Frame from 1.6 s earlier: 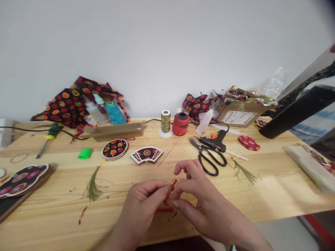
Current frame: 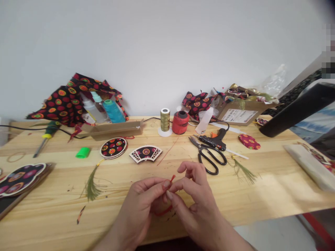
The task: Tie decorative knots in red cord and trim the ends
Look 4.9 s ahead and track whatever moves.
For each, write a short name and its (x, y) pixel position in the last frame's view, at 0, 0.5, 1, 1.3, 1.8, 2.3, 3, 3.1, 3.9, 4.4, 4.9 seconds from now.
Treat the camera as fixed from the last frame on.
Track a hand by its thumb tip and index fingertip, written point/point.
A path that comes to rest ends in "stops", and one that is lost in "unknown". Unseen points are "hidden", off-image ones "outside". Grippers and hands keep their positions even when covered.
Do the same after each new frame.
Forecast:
red cord bundle with gold thread: (169, 187) (169, 187) (170, 187) (170, 186) (171, 189) (169, 185) (167, 180) (168, 181) (168, 184) (170, 184) (167, 184)
left hand: (171, 183)/(173, 189) (171, 183)/(174, 188) (171, 183)/(175, 186) (170, 184)/(175, 186) (173, 187)/(178, 188) (168, 183)/(173, 182) (164, 184)/(170, 180) (163, 184)/(170, 181) (165, 186)/(172, 185) (165, 186)/(172, 190) (163, 186)/(174, 185)
right hand: (176, 194)/(170, 196) (178, 192)/(173, 196) (176, 192)/(173, 197) (177, 189)/(172, 192) (171, 191)/(170, 180) (173, 188)/(173, 190) (175, 187)/(174, 192) (174, 188)/(174, 192) (175, 184)/(173, 189) (170, 191)/(174, 185) (178, 186)/(168, 182)

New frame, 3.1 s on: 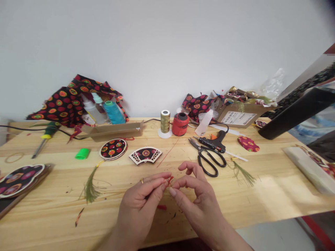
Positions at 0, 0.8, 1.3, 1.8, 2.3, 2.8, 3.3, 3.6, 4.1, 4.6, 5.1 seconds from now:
red cord bundle with gold thread: (168, 183) (168, 186) (170, 186) (167, 186) (165, 191) (166, 188) (163, 190) (164, 191) (165, 187) stops
left hand: (163, 186)/(170, 183) (165, 188)/(172, 187) (165, 188)/(172, 192) (163, 188)/(174, 187) (162, 189)/(172, 187) (165, 185)/(169, 189) (166, 182)/(168, 184) stops
right hand: (174, 190)/(174, 194) (175, 186)/(173, 191) (170, 193)/(174, 187) (178, 188)/(168, 184) (177, 188)/(167, 191) (171, 206)/(165, 213) (172, 210)/(165, 220) (171, 208)/(167, 219) (167, 219)/(166, 232) (157, 234)/(164, 248) (151, 242)/outside

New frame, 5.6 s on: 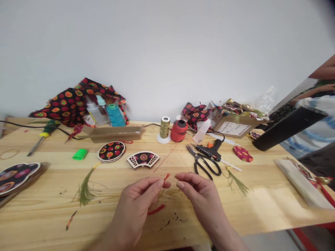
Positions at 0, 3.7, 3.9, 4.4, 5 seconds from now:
red cord bundle with gold thread: (159, 195) (178, 191) (176, 193) (166, 199) (164, 199)
left hand: (163, 181)/(168, 183) (134, 196)/(140, 182) (172, 170)/(181, 166) (171, 183)/(170, 197) (170, 183)/(168, 203)
right hand: (177, 183)/(175, 180) (186, 175)/(186, 181) (184, 176)/(182, 180) (174, 177)/(174, 184) (170, 179)/(172, 187)

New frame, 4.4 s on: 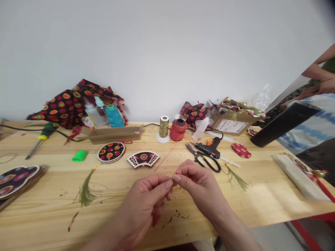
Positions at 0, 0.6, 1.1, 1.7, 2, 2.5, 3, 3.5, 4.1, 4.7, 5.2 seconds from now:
red cord bundle with gold thread: (167, 195) (166, 195) (156, 192) (160, 190) (164, 189) (165, 193) (168, 191) (171, 192) (166, 196) (161, 194) (158, 203)
left hand: (172, 180)/(171, 193) (171, 180)/(170, 199) (161, 171)/(163, 167) (160, 175)/(166, 169) (161, 172)/(163, 168) (161, 171)/(163, 168) (159, 171)/(164, 169) (161, 174)/(163, 170) (161, 172)/(161, 170) (161, 172)/(163, 173) (161, 171)/(164, 171)
right hand: (175, 174)/(175, 181) (171, 176)/(173, 184) (169, 182)/(166, 179) (157, 197)/(158, 198) (164, 192)/(162, 199) (164, 186)/(161, 189) (165, 185)/(165, 191) (169, 182)/(167, 187) (171, 203)/(177, 217) (170, 206)/(178, 220) (176, 193)/(177, 204)

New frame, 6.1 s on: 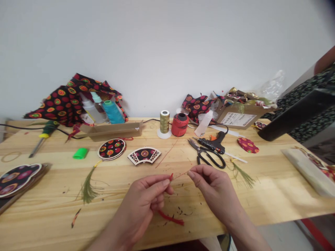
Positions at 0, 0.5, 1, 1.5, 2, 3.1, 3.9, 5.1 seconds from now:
red cord bundle with gold thread: (162, 209) (161, 208) (159, 209) (164, 210) (158, 205) (159, 212) (165, 201) (161, 209)
left hand: (170, 180)/(174, 179) (170, 178)/(172, 182) (169, 180)/(169, 183) (174, 191)/(171, 199) (166, 177)/(164, 189) (170, 185)/(169, 189) (173, 188)/(172, 198) (170, 184)/(175, 191)
right hand: (190, 172)/(188, 178) (190, 185)/(188, 193) (179, 223)/(175, 228) (178, 182)/(178, 189) (178, 198)/(176, 204) (180, 193)/(175, 202) (179, 199)/(170, 205) (182, 192)/(174, 197)

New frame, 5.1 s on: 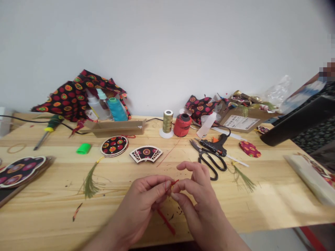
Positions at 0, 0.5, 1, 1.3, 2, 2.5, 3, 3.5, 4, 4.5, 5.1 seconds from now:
red cord bundle with gold thread: (162, 208) (163, 208) (163, 208) (163, 209) (167, 193) (164, 192) (163, 189) (169, 195) (169, 195) (172, 193) (167, 188)
left hand: (172, 183)/(176, 190) (172, 184)/(178, 181) (171, 185)/(177, 181) (173, 188)/(180, 182) (171, 183)/(178, 185) (167, 177)/(172, 180) (163, 178)/(166, 179) (169, 177)/(170, 184) (165, 175)/(177, 178) (178, 189)/(178, 199) (172, 182)/(174, 188)
right hand: (184, 192)/(176, 196) (183, 194)/(175, 200) (184, 193)/(177, 201) (184, 193)/(177, 199) (182, 182)/(178, 185) (184, 182)/(183, 190) (184, 183)/(184, 192) (183, 183)/(181, 189) (187, 179)/(186, 186) (184, 181)/(182, 184) (175, 192)/(171, 195)

